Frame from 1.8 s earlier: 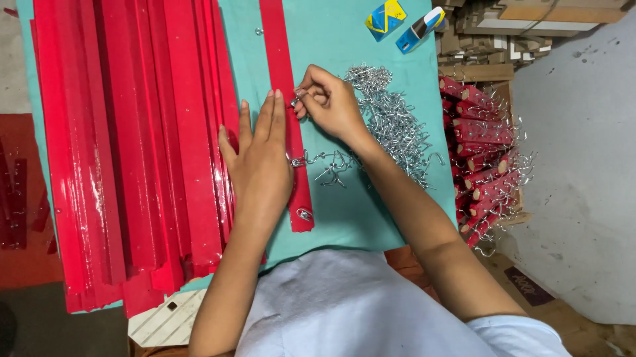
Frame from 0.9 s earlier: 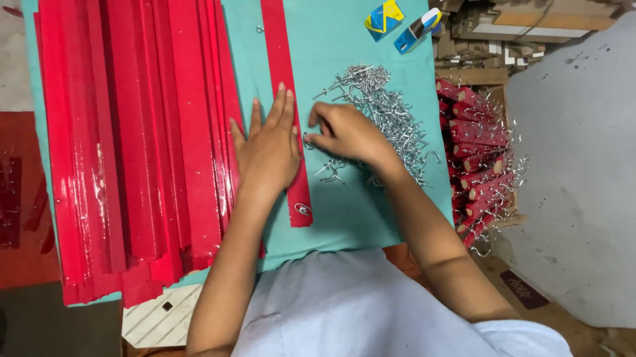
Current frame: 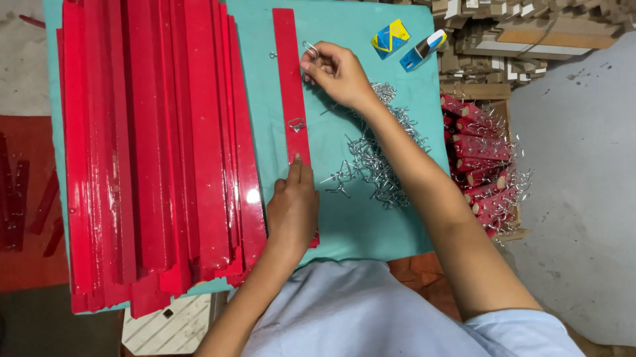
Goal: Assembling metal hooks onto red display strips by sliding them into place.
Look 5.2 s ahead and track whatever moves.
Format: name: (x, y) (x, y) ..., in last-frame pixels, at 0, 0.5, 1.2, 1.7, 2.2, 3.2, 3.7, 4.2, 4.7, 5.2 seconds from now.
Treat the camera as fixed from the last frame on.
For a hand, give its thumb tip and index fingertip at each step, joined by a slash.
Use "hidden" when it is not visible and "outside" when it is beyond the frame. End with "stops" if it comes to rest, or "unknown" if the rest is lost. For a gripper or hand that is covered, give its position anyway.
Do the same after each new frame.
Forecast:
red display strip: (295, 124) (296, 124) (297, 124) (300, 130) (296, 128) (301, 128) (295, 118) (296, 121) (293, 127) (363, 169)
metal hook: (296, 125) (296, 125) (296, 125) (296, 125) (296, 125) (296, 125) (296, 125) (296, 125) (296, 125) (352, 185)
metal hook: (311, 51) (301, 49) (293, 62) (293, 68) (293, 68) (293, 68) (293, 68) (293, 68) (293, 68) (380, 102)
metal hook: hidden hidden hidden (342, 183) (347, 181) (321, 20) (298, 15) (286, 15) (281, 15) (418, 43)
left hand: (310, 196)/(304, 169) (315, 196)/(308, 168) (311, 197)/(305, 165) (324, 194)/(324, 175) (332, 192)/(334, 191) (332, 202)/(322, 169) (333, 211)/(315, 169) (341, 224)/(306, 172) (314, 221)/(293, 175) (331, 296)/(338, 252)
right hand: (304, 66)/(304, 65) (298, 60)/(300, 58) (292, 72)/(292, 65) (350, 182)/(347, 174) (353, 180)/(352, 174) (312, 24)/(318, 27) (294, 9)/(301, 10) (285, 15)/(291, 15) (283, 23)/(299, 11) (358, 151)/(357, 126)

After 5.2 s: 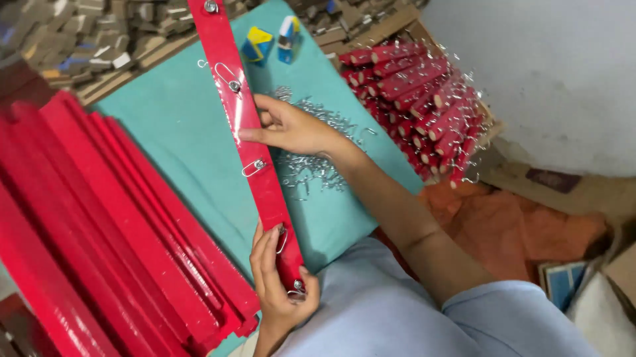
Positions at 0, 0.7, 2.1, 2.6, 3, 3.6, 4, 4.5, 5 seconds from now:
red display strip: (250, 149) (431, 99) (413, 71) (412, 69) (413, 80) (455, 60) stops
red display strip: hidden hidden hidden hidden hidden hidden (289, 153) (255, 173) (268, 141)
metal hook: (254, 168) (435, 95) hidden hidden hidden hidden hidden hidden hidden
metal hook: (230, 79) (474, 53) hidden hidden hidden hidden hidden hidden hidden
metal hook: (210, 6) (503, 21) hidden hidden hidden hidden hidden hidden hidden
left hand: (304, 269)/(277, 232) (390, 178)/(382, 144) (404, 104)/(389, 91) (399, 106)/(378, 93) (389, 108)/(368, 100) (442, 115)/(436, 103) (387, 181)/(386, 160) (326, 252)/(317, 235) (309, 251)/(285, 233)
right hand: (246, 135)/(233, 112) (437, 85)/(439, 85) (415, 73)/(412, 74) (399, 81)/(396, 85) (405, 77)/(400, 79) (449, 112)/(446, 114) (405, 171)/(417, 172) (291, 226)/(288, 205) (313, 199)/(314, 182)

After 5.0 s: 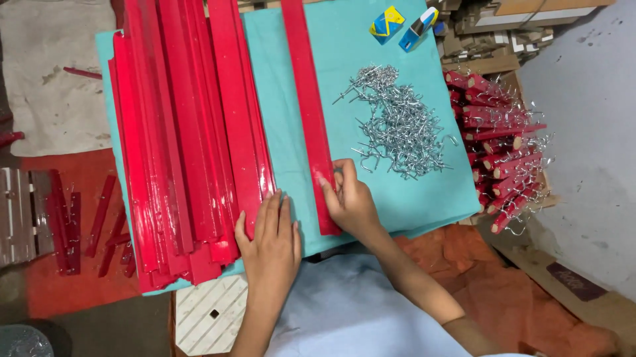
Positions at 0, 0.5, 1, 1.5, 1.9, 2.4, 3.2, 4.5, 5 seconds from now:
red display strip: (310, 111) (318, 110) (320, 111) (324, 106) (326, 109) (328, 105) (322, 101) (310, 102) (313, 101)
red display strip: (238, 114) (287, 111) (284, 106) (272, 107) (258, 105) (259, 115) stops
red display strip: (254, 114) (266, 102) (264, 102) (261, 111) (271, 114) hidden hidden hidden hidden
small metal screw eye: hidden hidden hidden hidden hidden hidden (384, 71) (326, 44) (313, 39)
left hand: (296, 223)/(284, 197) (302, 215)/(297, 194) (295, 186)/(290, 140) (287, 194)/(274, 150) (287, 177)/(264, 148) (332, 174)/(317, 146) (339, 189)/(319, 148) (334, 192)/(310, 157) (335, 193)/(313, 158)
right hand: (322, 183)/(330, 169) (314, 177)/(338, 158) (319, 181)/(337, 145) (325, 179)/(333, 127) (335, 180)/(335, 131) (340, 174)/(330, 132) (393, 70)/(389, 66) (334, 41)/(332, 39) (319, 38)/(318, 35)

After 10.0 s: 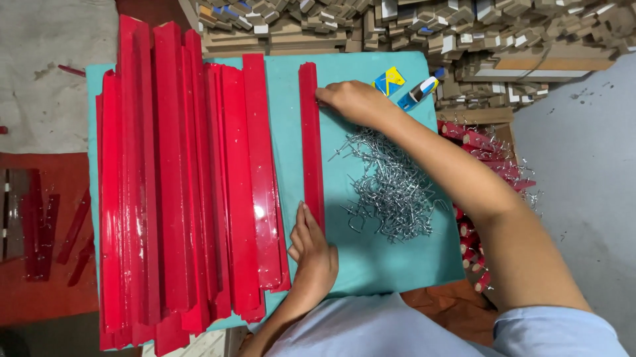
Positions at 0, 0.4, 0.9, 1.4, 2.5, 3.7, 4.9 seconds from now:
left hand: (328, 249)/(309, 210) (326, 250)/(308, 210) (327, 250)/(308, 211) (327, 249)/(308, 211) (328, 251)/(306, 214) (322, 236)/(303, 201) (320, 248)/(309, 211)
right hand: (328, 106)/(324, 100) (323, 106)/(327, 105) (322, 107)/(325, 103) (317, 106)/(325, 106) (321, 106)/(317, 99) (326, 98)/(327, 91) (333, 167)/(326, 160)

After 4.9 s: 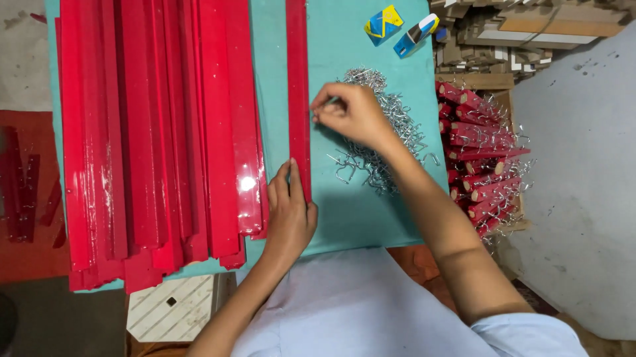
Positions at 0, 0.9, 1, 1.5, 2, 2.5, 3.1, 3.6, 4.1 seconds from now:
small metal screw eye: (312, 111) (310, 161) stops
left hand: (305, 202)/(294, 163) (294, 191)/(291, 160) (293, 190)/(290, 159) (291, 188)/(292, 158) (292, 188)/(292, 158) (295, 191)/(293, 158) (297, 190)/(292, 159) (292, 192)/(292, 158) (292, 193)/(293, 159)
right hand: (320, 116)/(313, 108) (314, 161)/(315, 155) (313, 161)/(314, 155) (314, 162)/(315, 157) (316, 162)/(316, 157) (314, 163)/(316, 160) (314, 167)/(314, 157) (314, 167)/(315, 165) (315, 166)/(319, 168)

